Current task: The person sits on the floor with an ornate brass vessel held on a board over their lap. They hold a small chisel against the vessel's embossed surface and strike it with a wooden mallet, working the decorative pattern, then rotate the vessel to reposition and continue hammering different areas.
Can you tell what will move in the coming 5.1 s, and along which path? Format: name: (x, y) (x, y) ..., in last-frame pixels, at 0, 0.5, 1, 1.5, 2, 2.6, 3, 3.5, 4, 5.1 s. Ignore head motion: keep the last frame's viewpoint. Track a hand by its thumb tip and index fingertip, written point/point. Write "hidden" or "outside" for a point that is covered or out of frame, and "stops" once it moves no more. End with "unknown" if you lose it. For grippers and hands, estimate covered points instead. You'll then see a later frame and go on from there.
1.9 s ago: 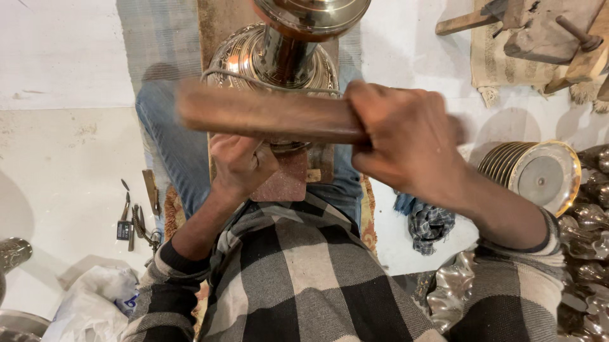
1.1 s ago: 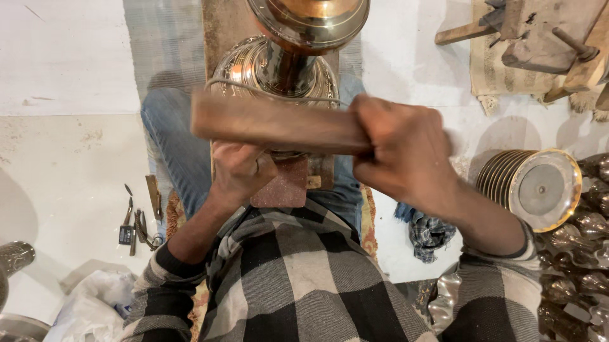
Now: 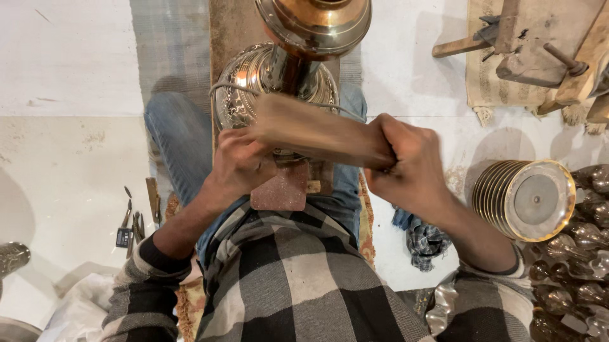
wooden mallet: (338, 137) (350, 140) (415, 111) (349, 110) (377, 150) (372, 145) (388, 152) (402, 162) (368, 160) (387, 184)
small dark chisel: hidden hidden (306, 122) (294, 128) (304, 119) (314, 138) (314, 136) (314, 139) (309, 141) (310, 146)
left hand: (271, 148)/(282, 135) (288, 136)/(300, 126) (292, 142)/(307, 115) (268, 147)/(283, 126) (277, 129)/(299, 102) (283, 145)/(313, 123) (280, 142)/(314, 122) (297, 163)/(315, 127) (288, 156)/(316, 129) (279, 147)/(318, 131)
right hand: (372, 163)/(376, 144) (379, 169)/(385, 153) (379, 147)/(384, 142) (375, 155)/(379, 135) (327, 166)/(330, 167) (350, 176)/(358, 175) (386, 180)/(392, 179) (383, 178)/(391, 179) (381, 182)/(384, 186) (365, 188)/(375, 197)

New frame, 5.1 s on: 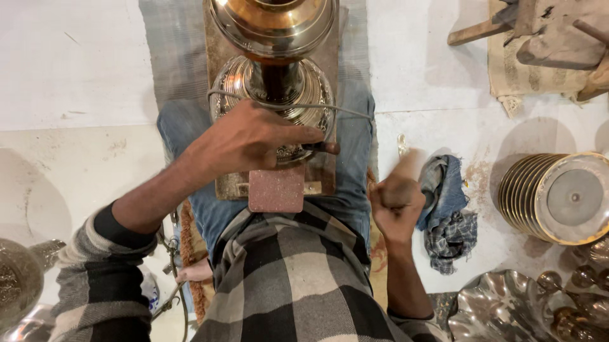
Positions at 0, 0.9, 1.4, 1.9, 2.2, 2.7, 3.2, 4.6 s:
wooden mallet: (400, 182) (401, 181) (405, 189) (371, 174) (382, 172) (382, 173) (457, 207) (391, 181)
small dark chisel: (316, 146) (320, 152) (319, 151) (316, 148) (302, 104) (327, 150) (335, 149) (331, 158)
ornate brass vessel: (274, 78) (274, 78) (274, 78) (274, 78) (272, 79) (285, 81) stops
left hand: (286, 148)/(323, 131) (279, 150)/(329, 139) (290, 157)/(327, 138) (278, 142)/(313, 133) (280, 121)/(299, 98) (297, 130)/(337, 141) (305, 130)/(342, 137) (305, 139)/(338, 148)
right hand: (377, 188)/(387, 196) (364, 191)/(369, 196) (367, 189)/(375, 198) (372, 193)/(379, 193) (349, 196)/(355, 197) (356, 197)/(366, 193) (386, 195)/(395, 201) (380, 187)/(386, 192)

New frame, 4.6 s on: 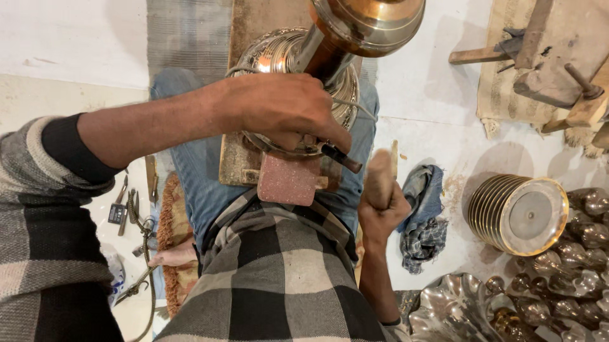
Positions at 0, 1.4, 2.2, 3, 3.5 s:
wooden mallet: (379, 183) (385, 198) (389, 205) (368, 182) (394, 216)
small dark chisel: (335, 155) (328, 152) (318, 154) (330, 158) (327, 163)
ornate brass vessel: (318, 68) (302, 69) (294, 67) (302, 66) (302, 68)
left hand: (312, 132)/(344, 146) (304, 132)/(339, 142) (284, 130)/(328, 143) (316, 134)/(335, 145) (312, 137)/(331, 150)
right hand: (368, 188)/(373, 194) (349, 186)/(356, 192) (354, 186)/(362, 187) (341, 191)/(347, 194) (355, 189)/(362, 194)

